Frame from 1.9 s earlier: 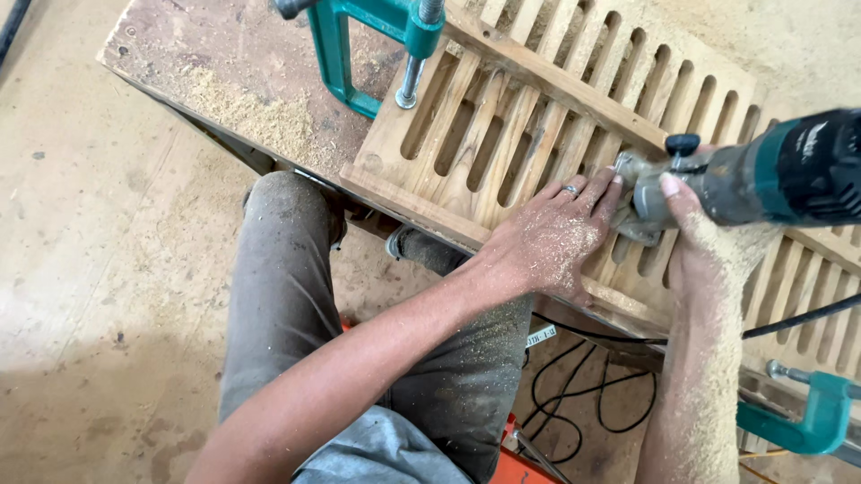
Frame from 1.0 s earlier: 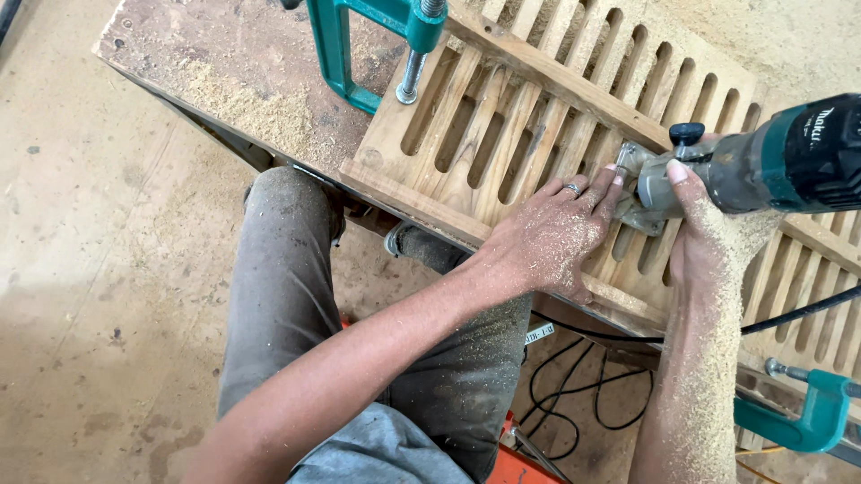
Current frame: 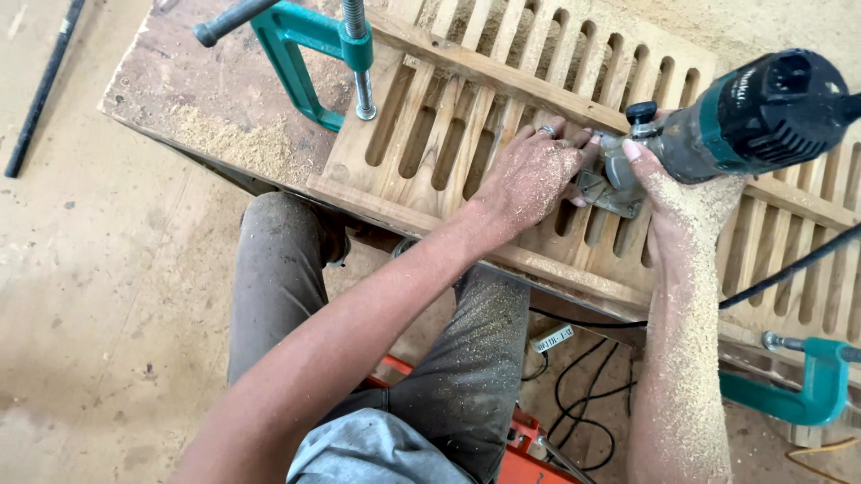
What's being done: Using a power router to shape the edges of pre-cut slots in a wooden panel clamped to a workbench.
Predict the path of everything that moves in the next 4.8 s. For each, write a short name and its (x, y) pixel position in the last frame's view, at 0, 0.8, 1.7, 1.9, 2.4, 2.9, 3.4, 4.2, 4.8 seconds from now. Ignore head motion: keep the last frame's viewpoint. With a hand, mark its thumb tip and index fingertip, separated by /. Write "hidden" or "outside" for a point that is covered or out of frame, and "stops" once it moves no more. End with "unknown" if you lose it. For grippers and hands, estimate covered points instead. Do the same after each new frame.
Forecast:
teal and black Makita trim router: (717, 132) (707, 189) (692, 218) (686, 219) (695, 187) (718, 136) (726, 114) (737, 100) (752, 130)
left hand: (580, 193)/(598, 142) (576, 242)/(581, 185) (588, 219)/(655, 145) (568, 177)/(612, 161) (570, 255)/(594, 176) (593, 240)/(597, 180) (602, 231)/(599, 167) (646, 227)/(613, 197) (647, 240)/(627, 194)
right hand: (628, 141)/(694, 113) (646, 176)/(718, 138) (638, 206)/(677, 176) (639, 201)/(670, 181) (635, 164)/(676, 144) (662, 118)/(697, 98) (671, 105)/(711, 94) (675, 98)/(700, 90) (709, 117)/(767, 103)

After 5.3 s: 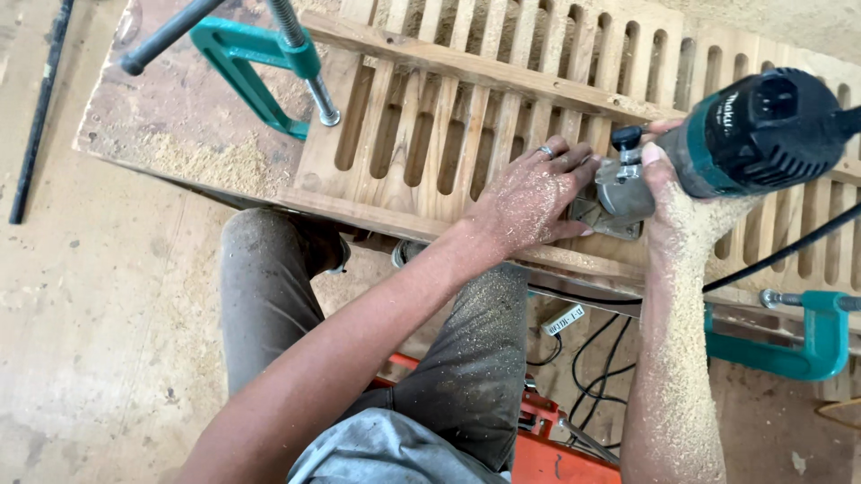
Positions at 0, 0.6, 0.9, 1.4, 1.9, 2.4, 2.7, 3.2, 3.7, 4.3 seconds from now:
teal and black Makita trim router: (706, 152) (702, 141) (720, 138) (707, 123) (704, 119) (702, 117) (700, 118) (701, 112) (706, 112) (713, 133)
left hand: (587, 232)/(595, 156) (587, 214)/(591, 147) (566, 190)/(592, 150) (563, 182)/(589, 150) (560, 183)/(590, 150) (554, 191)/(593, 147) (563, 180)/(592, 144) (565, 178)/(591, 140) (579, 185)/(598, 143) (611, 234)/(595, 144)
right hand: (650, 139)/(725, 108) (656, 133)/(687, 112) (674, 145)/(677, 131) (663, 113)/(673, 104) (657, 112)/(665, 100) (662, 106)/(686, 91) (657, 109)/(671, 93) (655, 104)/(701, 78) (657, 107)/(693, 81) (654, 132)/(697, 104)

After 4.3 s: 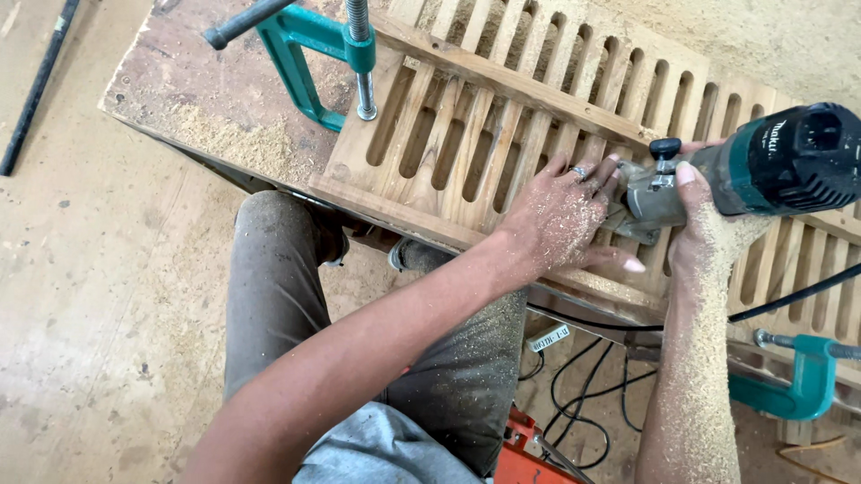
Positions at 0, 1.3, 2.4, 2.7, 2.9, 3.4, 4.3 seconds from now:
teal and black Makita trim router: (737, 173) (724, 231) (729, 205) (728, 204) (731, 206) (731, 216) (724, 240)
left hand: (625, 258)/(620, 170) (599, 305)/(608, 208) (618, 343)/(649, 312) (580, 286)/(530, 275) (598, 324)/(629, 279) (567, 280)/(551, 231) (597, 304)/(615, 206)
right hand: (683, 166)/(727, 144) (670, 218)/(718, 194) (671, 195)/(710, 180) (674, 197)/(717, 176) (671, 195)/(713, 175) (673, 205)/(713, 187) (670, 227)/(715, 207)

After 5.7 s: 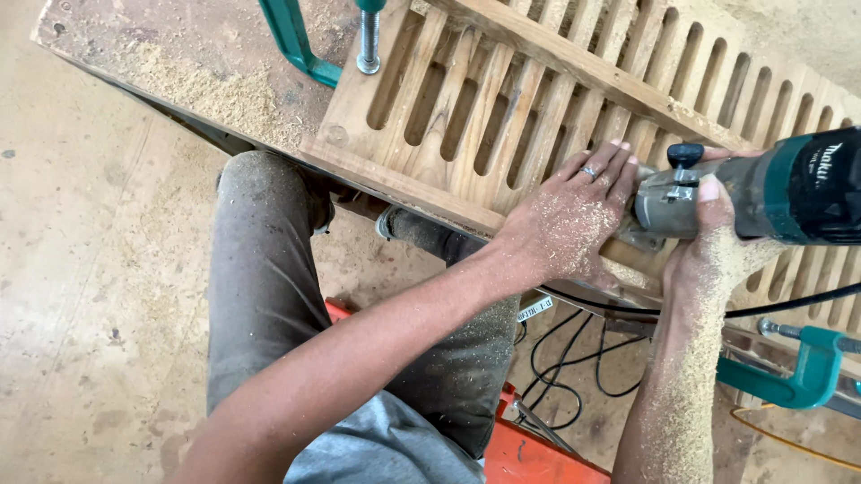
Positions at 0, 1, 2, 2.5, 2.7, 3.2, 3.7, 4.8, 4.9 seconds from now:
teal and black Makita trim router: (760, 194) (756, 144) (790, 142) (775, 171) (772, 198) (750, 232) (746, 229) (773, 159) (777, 145)
left hand: (613, 290)/(635, 160) (652, 241)/(627, 158) (621, 198)/(632, 150) (632, 221)/(638, 161) (630, 217)/(629, 183) (622, 240)/(609, 215) (610, 238)/(611, 211) (624, 239)/(630, 174) (627, 238)/(618, 183)
right hand: (707, 182)/(746, 165) (729, 137)/(733, 111) (750, 119)/(817, 95) (734, 147)/(847, 122) (733, 173)/(786, 163) (708, 210)/(768, 195) (705, 206)/(773, 190) (745, 134)/(860, 123) (750, 126)/(806, 119)

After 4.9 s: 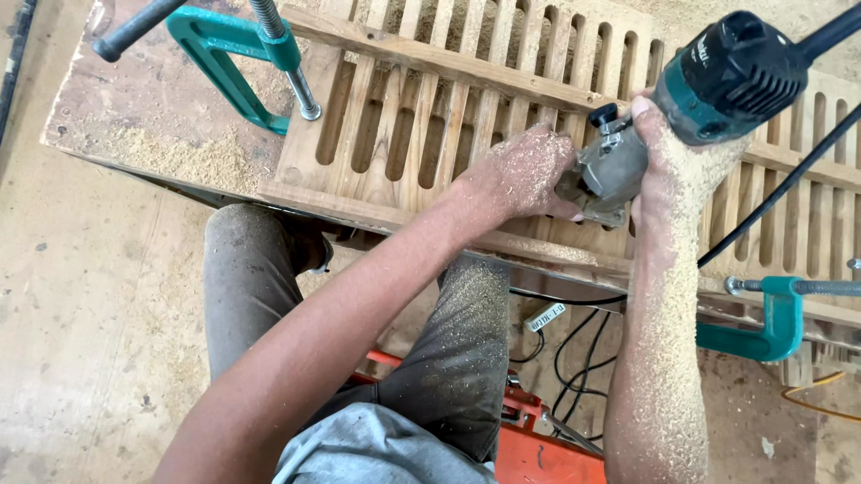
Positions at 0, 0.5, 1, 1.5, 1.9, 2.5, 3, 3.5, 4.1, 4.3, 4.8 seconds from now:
teal and black Makita trim router: (677, 110) (678, 90) (684, 79) (696, 73) (708, 73) (718, 129) (709, 154) (705, 151) (704, 133) (704, 128) (705, 116)
left hand: (578, 220)/(561, 172) (585, 214)/(561, 165) (595, 215)/(567, 164) (622, 208)/(576, 205) (634, 204)/(580, 193) (612, 230)/(598, 178) (592, 232)/(596, 173) (590, 224)/(591, 167) (601, 194)/(597, 148) (580, 179)/(595, 150) (583, 172)/(591, 151)
right hand: (639, 98)/(684, 82) (638, 79)/(693, 62) (633, 67)/(676, 60) (649, 71)/(670, 64) (672, 67)/(675, 70) (672, 115)/(738, 91) (670, 138)/(758, 96) (667, 137)/(697, 124) (667, 123)/(676, 112) (670, 114)/(687, 104) (670, 105)/(688, 99)

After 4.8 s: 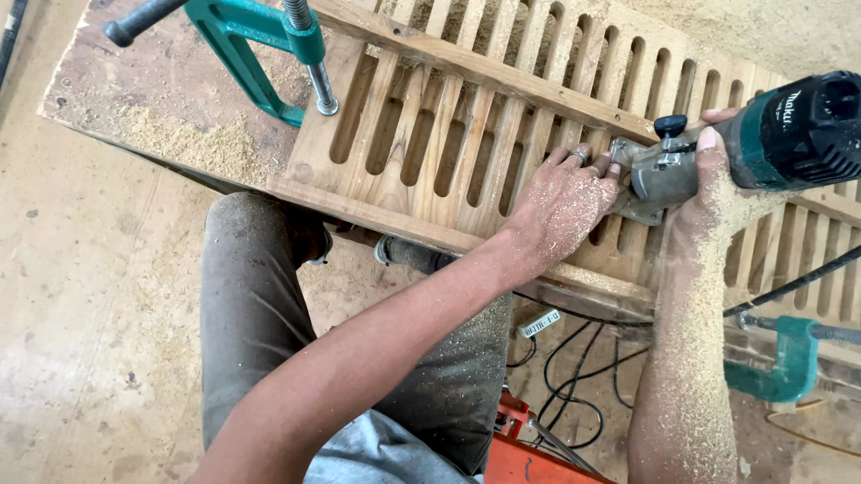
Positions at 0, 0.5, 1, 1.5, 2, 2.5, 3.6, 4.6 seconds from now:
teal and black Makita trim router: (740, 148) (741, 145) (741, 146) (750, 145) (749, 174) (741, 216) (741, 195) (737, 202)
left hand: (603, 191)/(613, 170) (596, 190)/(615, 168) (589, 190)/(621, 150) (595, 192)/(626, 152) (625, 233)/(624, 172) (623, 252)/(625, 198) (630, 309)/(615, 297) (608, 319)/(628, 185)
right hand: (707, 135)/(727, 130) (708, 132)/(731, 125) (712, 131)/(741, 119) (713, 134)/(753, 113) (705, 164)/(730, 149) (695, 200)/(739, 179) (690, 179)/(729, 168) (684, 183)/(718, 172)

